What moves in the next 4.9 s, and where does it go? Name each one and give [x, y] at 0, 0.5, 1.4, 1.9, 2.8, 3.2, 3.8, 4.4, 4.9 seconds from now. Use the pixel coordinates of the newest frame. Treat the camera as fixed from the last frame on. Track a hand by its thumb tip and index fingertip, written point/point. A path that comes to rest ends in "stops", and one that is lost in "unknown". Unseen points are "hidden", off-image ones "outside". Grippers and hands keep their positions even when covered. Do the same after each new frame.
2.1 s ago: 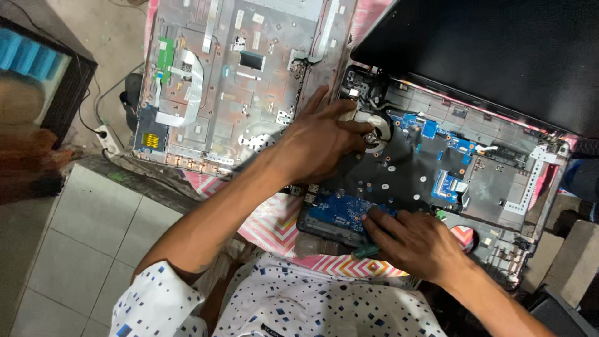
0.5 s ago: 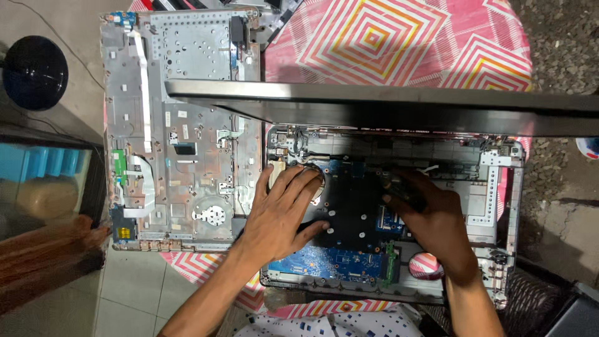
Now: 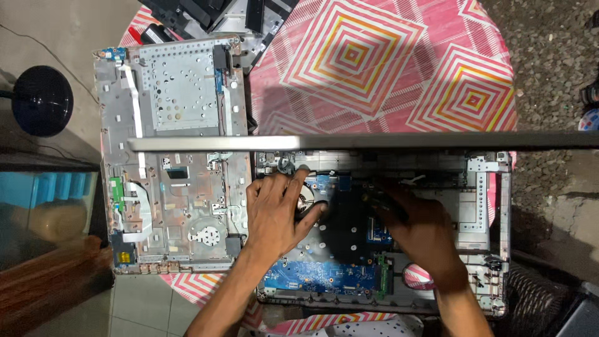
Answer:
blue and black laptop motherboard: [335, 234] [334, 233] [325, 253] [328, 249] [325, 224] [314, 222] [313, 210] [300, 209] [295, 217]
green screwdriver with yellow cap: [386, 202] [388, 204] [412, 211] [414, 211] [412, 184] [463, 274] [422, 279] [400, 295] [381, 312]
left hand: [323, 208]/[308, 170] [321, 209]/[308, 172] [329, 315]/[338, 272] [333, 304]/[345, 281] [237, 267]/[249, 239] [240, 225]/[232, 213] [301, 239]/[277, 213] [291, 217]/[267, 232] [286, 225]/[261, 230]
right hand: [382, 205]/[375, 182] [379, 203]/[376, 187] [387, 227]/[397, 196] [386, 227]/[385, 218] [413, 179]/[384, 186] [397, 261]/[426, 224] [363, 260]/[370, 235] [360, 280]/[353, 244] [333, 290]/[332, 259]

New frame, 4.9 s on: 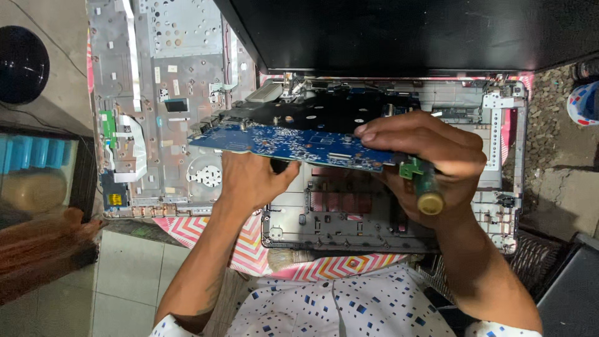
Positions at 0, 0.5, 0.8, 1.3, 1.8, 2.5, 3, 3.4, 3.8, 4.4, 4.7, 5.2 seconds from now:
blue and black laptop motherboard: [314, 129] [301, 136] [307, 136] [304, 129] [310, 134] [325, 160] [323, 169] [328, 168] [330, 166] [327, 163] [329, 163] [332, 163]
green screwdriver with yellow cap: [425, 187] [398, 208] [396, 218] [415, 190] [405, 201] [400, 239] [366, 253] [370, 247] [373, 245] [369, 239] [367, 235] [383, 229]
left hand: [297, 159]/[269, 164] [301, 164]/[284, 165] [304, 162]/[284, 171] [309, 166]/[272, 192] [327, 167]/[304, 148] [280, 262]/[281, 233] [264, 163]/[254, 138] [284, 136]/[274, 133] [283, 124]/[280, 131] [271, 117]/[274, 116] [292, 150]/[286, 124] [270, 145]/[284, 125]
right hand: [370, 169]/[366, 143] [360, 187]/[351, 155] [360, 191]/[356, 168] [365, 159]/[361, 146] [369, 178]/[365, 158] [375, 212]/[372, 193] [377, 220]/[354, 217] [380, 228]/[356, 213] [385, 227]/[356, 211] [388, 228]/[357, 211] [375, 231]/[358, 209] [393, 224]/[374, 206]

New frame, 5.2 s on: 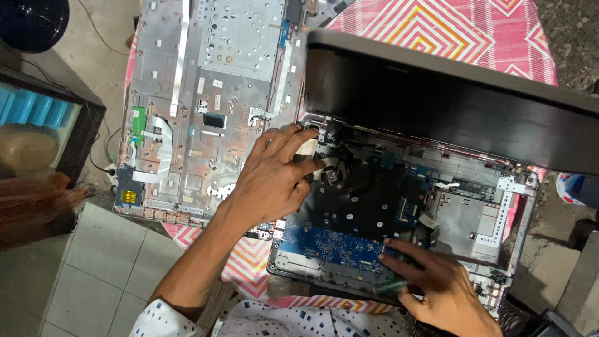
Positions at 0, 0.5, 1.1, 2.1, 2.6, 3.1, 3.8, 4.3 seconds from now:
green screwdriver with yellow cap: [393, 286] [313, 247] [313, 247] [313, 247] [313, 247] [463, 222] [511, 253] [511, 253]
left hand: [303, 182]/[320, 165] [303, 176]/[316, 173] [315, 174]/[318, 170] [319, 159]/[307, 164] [317, 158]/[308, 163] [318, 168]/[315, 168] [349, 152]/[338, 148] [348, 145]/[343, 146]
right hand: [400, 280]/[383, 257] [302, 248]/[313, 182] [314, 267]/[312, 204] [315, 274]/[309, 205] [312, 272]/[314, 207] [469, 226]/[465, 216] [396, 174]/[398, 167] [367, 158]/[369, 146]

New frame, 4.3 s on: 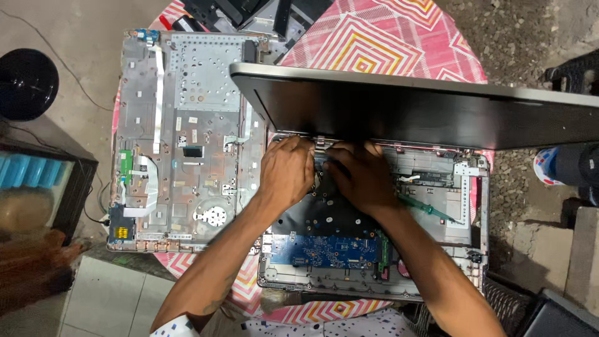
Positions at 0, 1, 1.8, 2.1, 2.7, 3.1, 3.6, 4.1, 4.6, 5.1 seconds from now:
left hand: [311, 155]/[309, 157] [321, 169]/[327, 164] [328, 166]/[337, 165] [327, 170]/[338, 161] [331, 177]/[337, 162] [329, 178]/[336, 160] [332, 180]/[330, 167] [331, 178]/[330, 167] [327, 176]/[333, 164] [328, 180]/[323, 153]
right hand: [327, 163]/[327, 152] [354, 164]/[347, 157] [355, 159]/[346, 156] [353, 162]/[344, 157] [350, 160]/[357, 162] [347, 158]/[358, 160] [345, 163]/[345, 159] [344, 150]/[355, 152] [346, 159]/[353, 160] [339, 160]/[359, 166]

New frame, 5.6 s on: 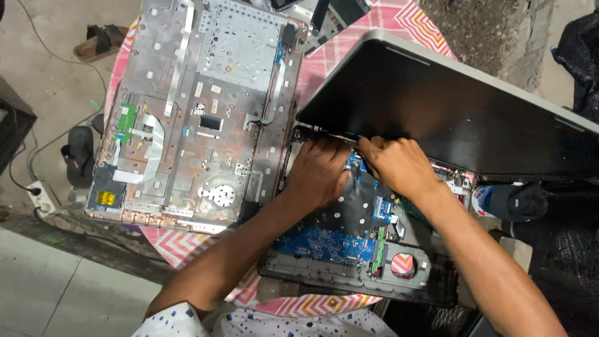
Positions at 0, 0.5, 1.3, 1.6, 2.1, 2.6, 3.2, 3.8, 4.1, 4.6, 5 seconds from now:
left hand: [346, 174]/[350, 145] [345, 174]/[351, 147] [330, 178]/[330, 162] [327, 167]/[325, 159] [331, 144]/[325, 143] [332, 153]/[329, 146] [332, 154]/[324, 150] [337, 161]/[336, 158] [352, 159]/[337, 158] [365, 159]/[364, 158] [351, 151]/[338, 159]
right hand: [371, 155]/[369, 150] [365, 154]/[361, 149] [386, 159]/[389, 161] [384, 174]/[385, 164] [381, 173]/[384, 166] [382, 169]/[381, 164] [405, 206]/[414, 186] [395, 197]/[392, 197] [393, 194]/[389, 186] [390, 193]/[390, 187] [392, 192]/[391, 181]

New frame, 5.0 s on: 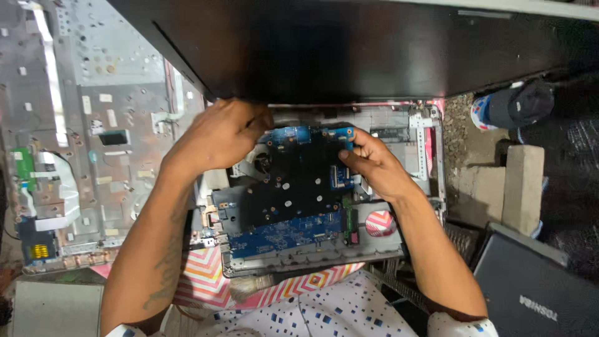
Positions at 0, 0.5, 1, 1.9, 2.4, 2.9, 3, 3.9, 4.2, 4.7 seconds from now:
blue and black laptop motherboard: [285, 190] [286, 185] [290, 185] [302, 184] [328, 184] [317, 181] [314, 180] [312, 89] stops
left hand: [266, 124]/[260, 136] [264, 121]/[271, 120] [212, 189]/[195, 154] [213, 171]/[208, 152] [220, 189]/[212, 167] [196, 215]/[205, 159] [190, 183]/[180, 150] [225, 105]/[199, 92] [276, 157]/[256, 137] [287, 171]/[269, 127]
right hand: [336, 152]/[331, 141] [335, 140]/[336, 114] [340, 146]/[337, 119] [376, 145]/[367, 133] [379, 164]/[369, 146] [374, 170]/[365, 167] [377, 198]/[377, 169] [359, 121]/[364, 132] [361, 114]/[365, 119] [362, 110]/[372, 104]

